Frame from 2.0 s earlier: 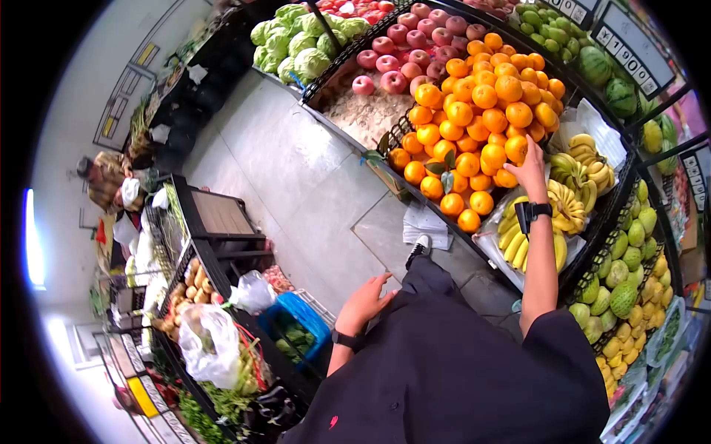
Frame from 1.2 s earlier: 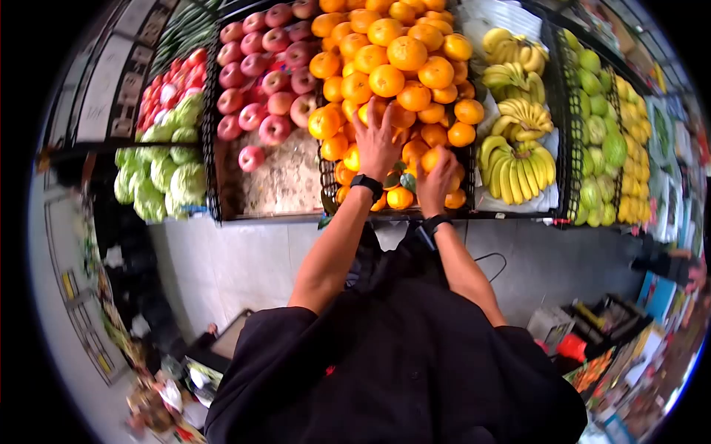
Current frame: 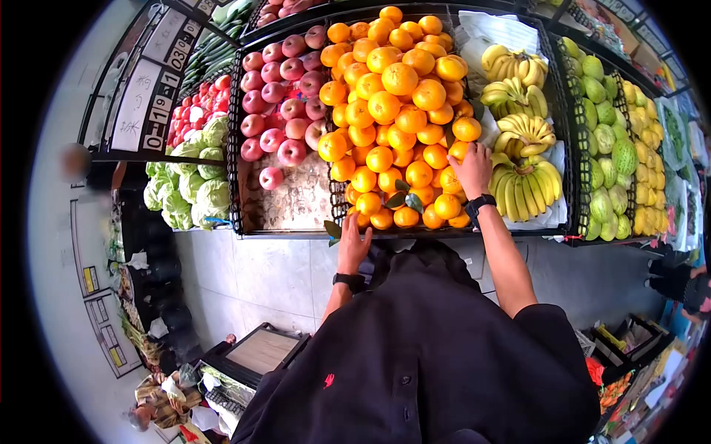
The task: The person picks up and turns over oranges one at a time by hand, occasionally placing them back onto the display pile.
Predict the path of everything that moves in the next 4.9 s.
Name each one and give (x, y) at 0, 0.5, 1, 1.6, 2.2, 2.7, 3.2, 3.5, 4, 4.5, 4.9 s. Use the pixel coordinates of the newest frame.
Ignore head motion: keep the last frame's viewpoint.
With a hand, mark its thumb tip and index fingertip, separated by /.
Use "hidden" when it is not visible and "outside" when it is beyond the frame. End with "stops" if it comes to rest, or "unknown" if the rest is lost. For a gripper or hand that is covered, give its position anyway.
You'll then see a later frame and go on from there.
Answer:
orange: (460, 151) (463, 152) (462, 156) (411, 214) (410, 206) (427, 209) (427, 209) (427, 209) hidden hidden hidden
orange: (467, 129) (467, 129) (467, 129) (467, 129) (467, 129) (467, 129) (464, 140) (459, 156) (389, 204) (385, 180) hidden
left hand: (370, 229)/(359, 211) (391, 241)/(385, 228) (408, 231)/(404, 218) (405, 217)/(403, 211) (401, 218)/(394, 209) (426, 199)/(426, 190) (450, 166)/(455, 136) (447, 178)/(449, 151) (388, 226)/(379, 210) (366, 202)/(361, 192) (337, 159)/(317, 134)
right hand: (450, 158)/(470, 146) (454, 158)/(472, 143) (454, 167)/(467, 147) (408, 221)/(413, 202) (415, 209)/(422, 199) (469, 138)/(495, 126) (464, 148)/(479, 132) (453, 163)/(474, 149) (386, 215)/(389, 191) (382, 187)/(387, 175) (331, 159)/(339, 138)

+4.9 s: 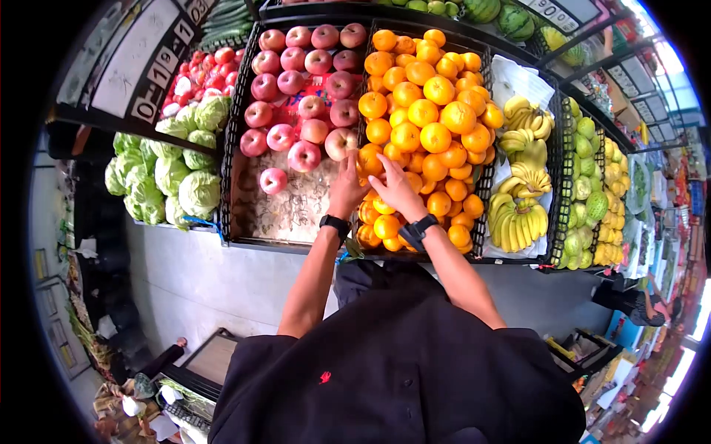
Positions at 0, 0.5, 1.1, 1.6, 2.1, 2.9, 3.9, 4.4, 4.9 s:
orange: (370, 159) (371, 188) (400, 220) (454, 221) hidden hidden hidden hidden hidden
orange: (452, 154) (452, 154) (452, 154) (452, 154) (444, 153) (395, 227) (384, 227) hidden hidden
orange: hidden hidden (369, 189) (369, 189) (369, 189) (369, 189) (369, 189) (366, 190) (403, 239)
left hand: (372, 179)/(356, 147) (370, 204)/(360, 174) (394, 235)/(392, 208) (453, 233)/(454, 212) (444, 175)/(434, 152) (402, 230)/(392, 229) (362, 230)/(356, 231) (347, 229)/(346, 224) (399, 250)/(388, 238)
right hand: (369, 179)/(378, 156) (372, 199)/(384, 177) (397, 235)/(413, 211) (454, 232)/(466, 214) (456, 169)/(467, 153) (415, 236)/(420, 223) (381, 239)/(389, 239) (361, 203)/(367, 180) (395, 248)/(410, 229)

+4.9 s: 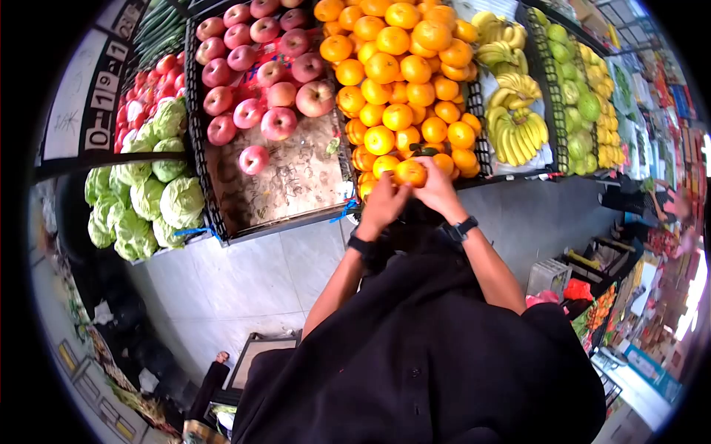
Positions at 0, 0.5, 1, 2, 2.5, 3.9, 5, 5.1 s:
orange: (410, 173) (432, 147) hidden hidden hidden hidden hidden hidden
orange: (398, 117) (398, 117) (396, 117) (362, 161) hidden hidden hidden hidden
orange: hidden hidden hidden hidden hidden (434, 167) (476, 107) (475, 106)
left hand: (410, 185)/(393, 178) (425, 157)/(413, 146) (408, 142)/(386, 123) (374, 171)/(361, 162) (393, 110)/(384, 101) (433, 188)/(426, 158) (486, 121)/(474, 102) (487, 122)/(477, 106)
right hand: (404, 185)/(414, 160) (429, 158)/(435, 132) (399, 128)/(408, 100) (371, 168)/(369, 152) (426, 99)/(431, 95) (462, 179)/(459, 141) (482, 108)/(487, 98) (481, 108)/(486, 95)

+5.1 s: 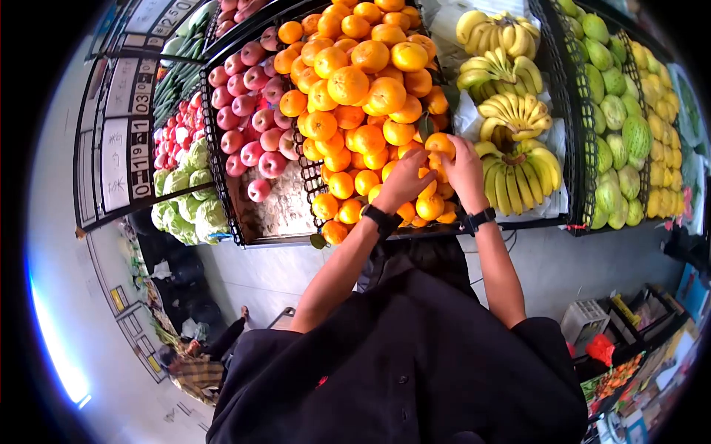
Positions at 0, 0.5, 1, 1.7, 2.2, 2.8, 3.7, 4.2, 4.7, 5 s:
orange: (387, 95) (382, 96) (398, 155) hidden hidden hidden hidden hidden hidden hidden
orange: (348, 85) (348, 85) (348, 85) (348, 85) (333, 145) (327, 207) (328, 170) (305, 193) hidden hidden
orange: hidden hidden hidden (324, 95) (324, 95) (324, 95) (324, 95) (329, 124) (302, 183) (326, 193)
left hand: (436, 174)/(431, 153) (373, 135)/(356, 112) (354, 133)/(345, 111) (327, 123)/(315, 106) (323, 165)/(313, 145) (333, 224)/(306, 202) (335, 181)/(328, 169) (292, 191)/(292, 180) (286, 203)/(278, 181) (308, 216)/(300, 194)
right hand: (440, 152)/(450, 135) (381, 112)/(380, 74) (387, 172)/(398, 134) (352, 100)/(370, 80) (337, 156)/(353, 132) (343, 220)/(334, 191) (328, 164)/(334, 136) (316, 136)/(336, 115) (311, 178)/(303, 176) (321, 204)/(335, 184)

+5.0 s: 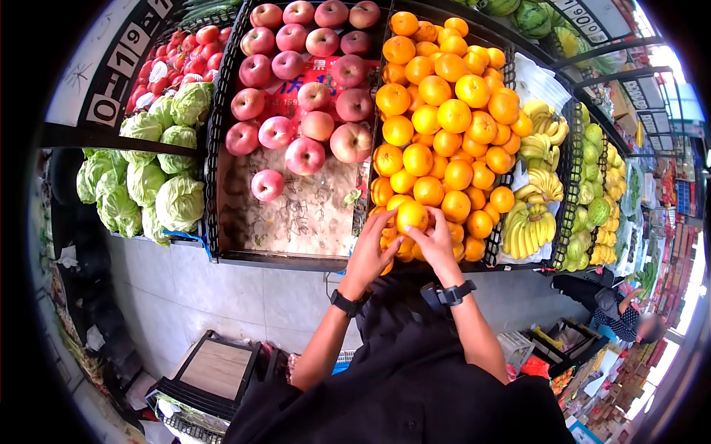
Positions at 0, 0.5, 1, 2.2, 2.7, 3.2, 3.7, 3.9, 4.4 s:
orange: (411, 216) (383, 193) (384, 191) (378, 227) stops
orange: (472, 91) (472, 91) (472, 91) (461, 146) (442, 267) (461, 278) (481, 261) (495, 231) (498, 209)
left hand: (401, 240)/(396, 211) (376, 218)/(376, 197) (367, 218)/(375, 199) (449, 206)/(448, 172) (437, 289)/(431, 252) (447, 294)/(444, 270) (479, 274)/(468, 252) (489, 246)/(480, 223) (500, 208)/(489, 189)
right hand: (406, 228)/(421, 209) (382, 206)/(392, 179) (382, 209)/(394, 180) (455, 161)/(477, 135) (454, 271)/(436, 251) (455, 297)/(469, 263) (474, 274)/(489, 248) (490, 243)/(506, 220) (506, 192)/(517, 175)

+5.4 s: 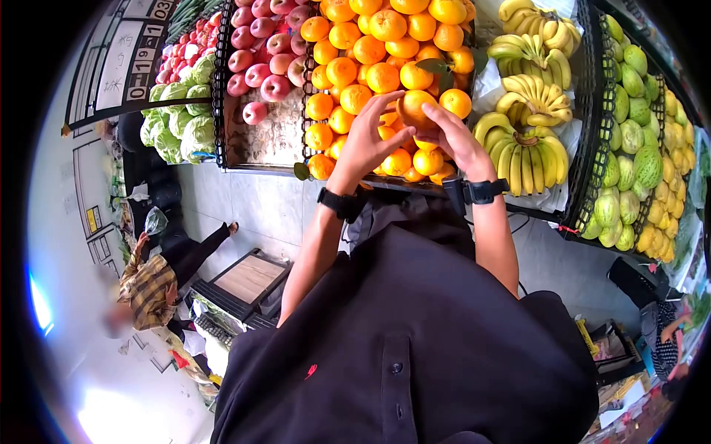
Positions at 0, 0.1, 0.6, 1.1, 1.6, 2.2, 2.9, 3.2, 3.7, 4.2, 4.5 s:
orange: (418, 109) (417, 115) (396, 154) (363, 156) (341, 134) hidden hidden hidden hidden hidden hidden
orange: hidden hidden hidden hidden outside outside (313, 128) (297, 158) (316, 114) (309, 116) hidden
left hand: (414, 130)/(403, 93) (415, 142)/(404, 100) (383, 169)/(376, 151) (365, 178)/(350, 152) (346, 166)/(336, 148) (360, 53)/(362, 38) (314, 152)/(311, 110) (303, 175)/(297, 140) (321, 127)/(314, 105) (317, 120)/(302, 95) (356, 67)/(345, 47)
right hand: (426, 104)/(413, 105) (433, 107)/(408, 113) (401, 149)/(393, 154) (365, 174)/(364, 141) (346, 140)/(341, 118) (398, 7)/outside (337, 118)/(331, 111) (315, 149)/(318, 147) (328, 118)/(342, 103) (367, 72)/(383, 40) (378, 41)/(388, 8)

